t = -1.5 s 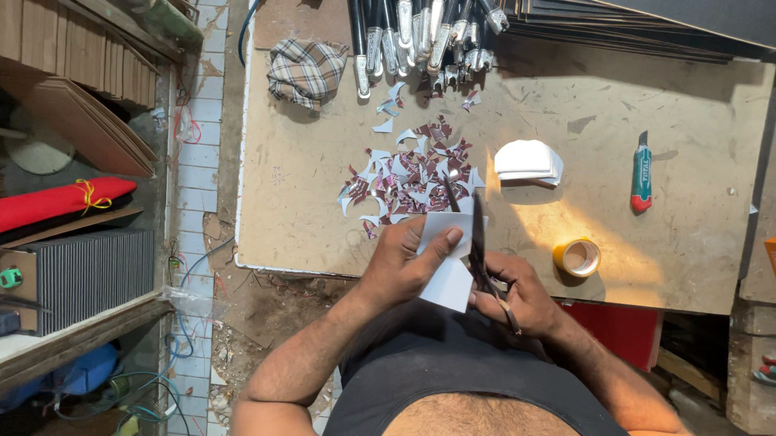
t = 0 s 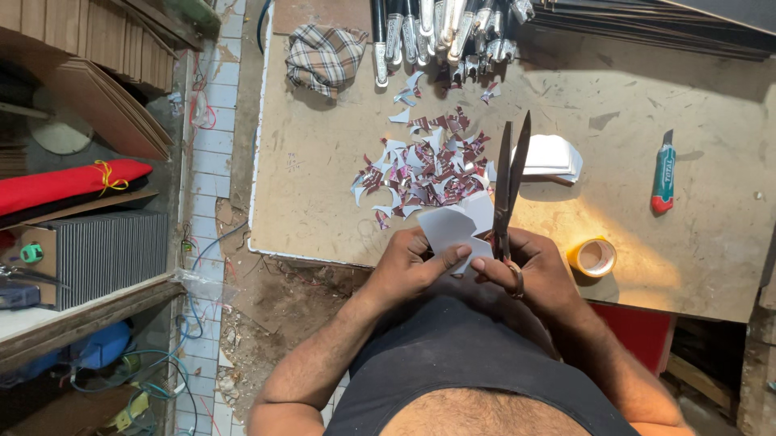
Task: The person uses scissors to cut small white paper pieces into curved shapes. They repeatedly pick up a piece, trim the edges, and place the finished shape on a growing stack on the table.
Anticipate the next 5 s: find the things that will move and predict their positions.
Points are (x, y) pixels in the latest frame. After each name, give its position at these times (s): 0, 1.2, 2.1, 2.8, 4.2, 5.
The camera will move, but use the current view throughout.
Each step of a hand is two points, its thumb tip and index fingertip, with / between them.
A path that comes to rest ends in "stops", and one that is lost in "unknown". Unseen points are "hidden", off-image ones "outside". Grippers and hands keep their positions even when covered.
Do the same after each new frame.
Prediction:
large metal scissors: (502, 218) (481, 242) (494, 252) (499, 235) (489, 212) (489, 212)
white paper piece: (453, 237) (436, 205) (444, 222) (453, 207) (498, 154) (515, 154)
pile of white and maroon paper scraps: (424, 167) (424, 167) (424, 167) (424, 167) (424, 167) (360, 147)
left hand: (462, 251)/(467, 243) (452, 211)/(457, 202) (458, 227)/(466, 219) (464, 212)/(468, 216) (382, 197)/(359, 183) (391, 179)/(348, 145)
right hand: (483, 265)/(479, 250) (462, 285)/(466, 251) (490, 293)/(506, 294) (496, 274)/(510, 274) (507, 181)/(499, 150) (398, 173)/(402, 140)

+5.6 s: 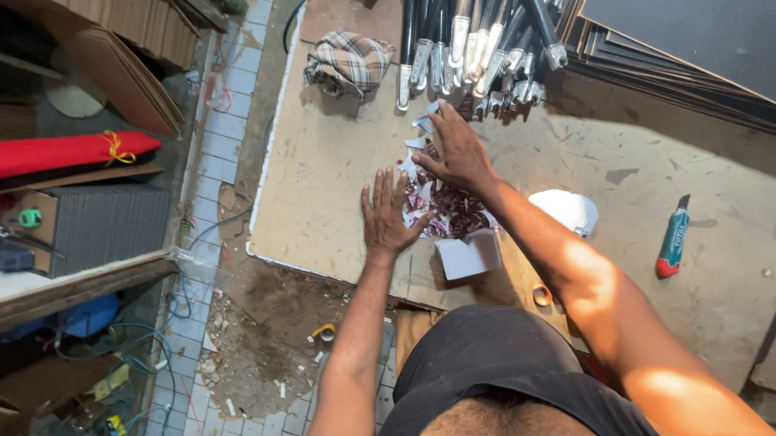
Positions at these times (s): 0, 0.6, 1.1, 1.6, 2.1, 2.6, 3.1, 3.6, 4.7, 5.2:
stack of notched white paper rectangles: (468, 256) (468, 256) (468, 256) (473, 244) (482, 248) (488, 256) (488, 264) (487, 267) (566, 310) (566, 310)
pile of white and maroon paper scraps: (441, 200) (437, 200) (445, 208) (458, 204) stops
left hand: (433, 214)/(400, 173) (432, 214)/(398, 169) (433, 213)/(402, 172) (448, 252)/(431, 237) (460, 252)/(447, 229) (458, 251)/(445, 232) (457, 253)/(446, 233) (459, 251)/(446, 232) (473, 259)/(487, 243) (474, 256)/(490, 246)
right hand: (414, 158)/(432, 114) (476, 205)/(491, 183) (493, 201)/(486, 188) (504, 215)/(497, 201) (495, 261)/(497, 239) (493, 278)/(509, 255) (496, 279)/(507, 263) (491, 272)/(503, 256) (502, 271)/(504, 254) (494, 266)/(497, 248)

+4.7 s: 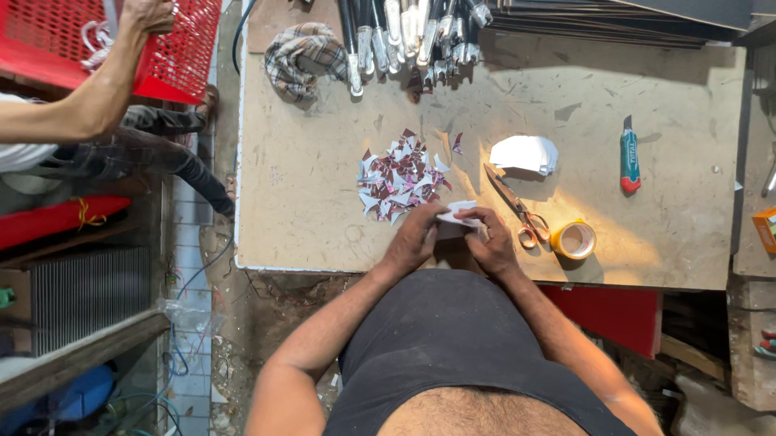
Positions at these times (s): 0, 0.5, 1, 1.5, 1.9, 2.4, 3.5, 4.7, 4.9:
large metal scissors: (518, 207) (518, 207) (518, 207) (518, 207) (518, 209) (501, 222) (492, 249) (501, 217) (500, 218)
white paper piece: (457, 216) (452, 213) (450, 215) (454, 179) (409, 197) (434, 215) (453, 246) (444, 243) (442, 246)
left hand: (438, 227)/(445, 208) (440, 226)/(449, 210) (444, 219)/(450, 203) (452, 176)/(456, 174) (409, 187)/(418, 190) (431, 198)/(446, 197) (457, 220)/(466, 235) (439, 233)/(452, 229) (454, 258)/(464, 250)
right hand: (469, 232)/(465, 215) (462, 230)/(459, 213) (461, 224)/(461, 213) (477, 209)/(480, 191) (528, 237)/(532, 229) (515, 260)/(503, 251) (479, 290)/(492, 288) (475, 265)/(477, 258) (480, 266)/(482, 260)

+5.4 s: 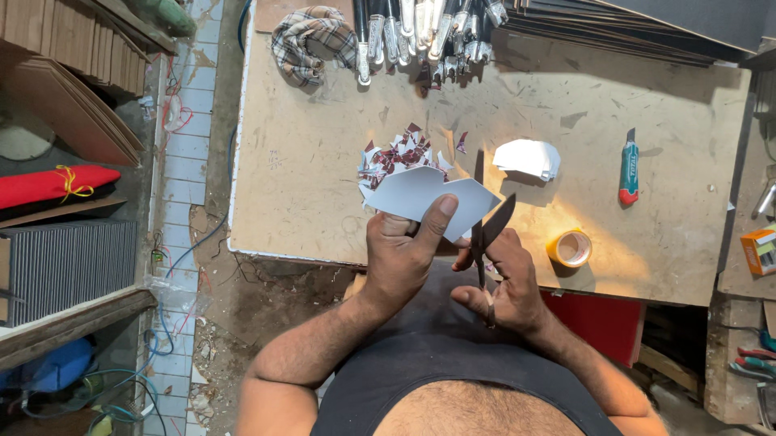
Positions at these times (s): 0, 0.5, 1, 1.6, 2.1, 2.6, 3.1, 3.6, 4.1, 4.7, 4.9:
large metal scissors: (480, 242) (486, 240) (489, 242) (488, 220) (479, 187) stops
white paper piece: (433, 201) (433, 203) (436, 206) (424, 187) (439, 190) (515, 147) (509, 151) stops
stack of notched white paper rectangles: (490, 211) (490, 211) (490, 211) (490, 211) (490, 211) (449, 198) (435, 200) (426, 205) (423, 211) (414, 221) (419, 220)
left hand: (448, 206)/(455, 203) (451, 205)/(459, 196) (451, 211)/(461, 204) (437, 193)/(442, 199) (450, 188)/(451, 192) (406, 203)/(387, 193) (418, 216)/(393, 208) (419, 214)/(394, 208) (420, 212)/(394, 205) (422, 209)/(399, 202) (424, 211)/(401, 202)
right hand: (453, 297)/(461, 252) (460, 280)/(478, 279) (474, 281)/(491, 278) (478, 248)/(494, 243) (486, 214)/(489, 202) (519, 175)/(531, 158) (439, 217)/(445, 186) (442, 229)/(450, 192) (444, 231)/(452, 190) (445, 224)/(452, 193) (452, 207)/(451, 195)

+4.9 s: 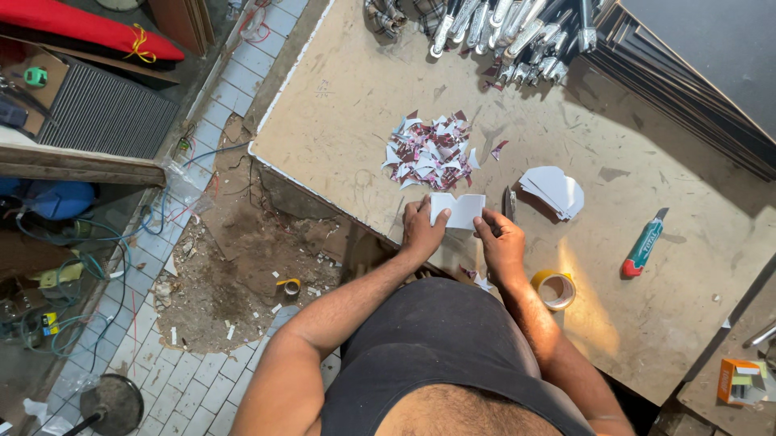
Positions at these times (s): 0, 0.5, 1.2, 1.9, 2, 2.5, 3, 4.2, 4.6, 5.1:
large metal scissors: (509, 207) (509, 207) (509, 207) (509, 207) (509, 207) (509, 207) (509, 207) (524, 232) (514, 239) (510, 244)
white paper piece: hidden (464, 222) (469, 233) (454, 217) (461, 212) (460, 215) (486, 180) (502, 220) (488, 224) (471, 243)
stack of notched white paper rectangles: (457, 211) (519, 193) stops
left hand: (447, 214)/(427, 197) (451, 214)/(456, 197) (453, 220)/(460, 206) (442, 216)/(447, 198) (443, 216)/(448, 200) (449, 216)/(454, 202) (488, 172)/(489, 175) (506, 198)/(509, 198) (497, 198)/(501, 203) (487, 218)/(496, 226)
right hand: (477, 219)/(479, 208) (490, 236)/(484, 222) (493, 246)/(480, 230) (469, 227)/(481, 198) (472, 222)/(486, 202) (472, 220)/(478, 212) (508, 219)/(514, 209) (478, 275)/(487, 251) (492, 274)/(489, 269) (496, 281)/(507, 279)

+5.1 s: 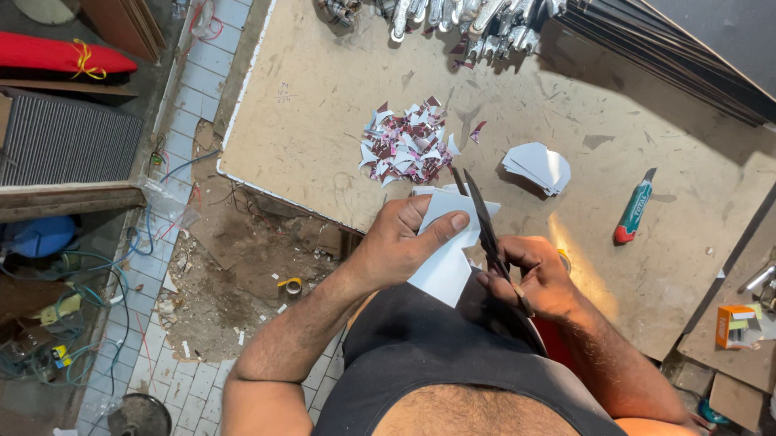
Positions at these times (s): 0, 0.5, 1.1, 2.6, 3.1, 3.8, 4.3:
large metal scissors: (489, 240) (483, 225) (528, 204) (494, 250) (503, 232) (528, 198) (528, 198)
white paper piece: (445, 248) (434, 234) (456, 230) (439, 209) (447, 208) (506, 176) (537, 164)
stack of notched white paper rectangles: (487, 211) (487, 211) (487, 211) (487, 211) (487, 211) (487, 211) (446, 201)
left hand: (458, 221)/(470, 226) (439, 205)/(451, 207) (469, 238)/(475, 235) (455, 215)/(459, 213) (460, 216)/(460, 220) (500, 211)/(494, 191) (420, 209)/(401, 188)
right hand: (479, 277)/(491, 274) (474, 266)/(482, 267) (486, 251)/(483, 241) (479, 282)/(493, 279) (492, 275)/(502, 265) (526, 194)/(535, 176) (464, 209)/(479, 191)

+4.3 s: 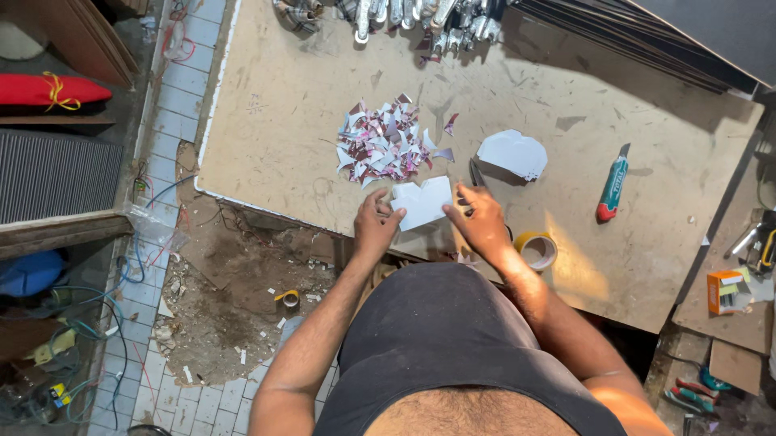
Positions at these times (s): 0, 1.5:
left hand: (403, 211)/(382, 191) (415, 210)/(419, 197)
right hand: (446, 207)/(459, 187) (437, 208)/(433, 197)

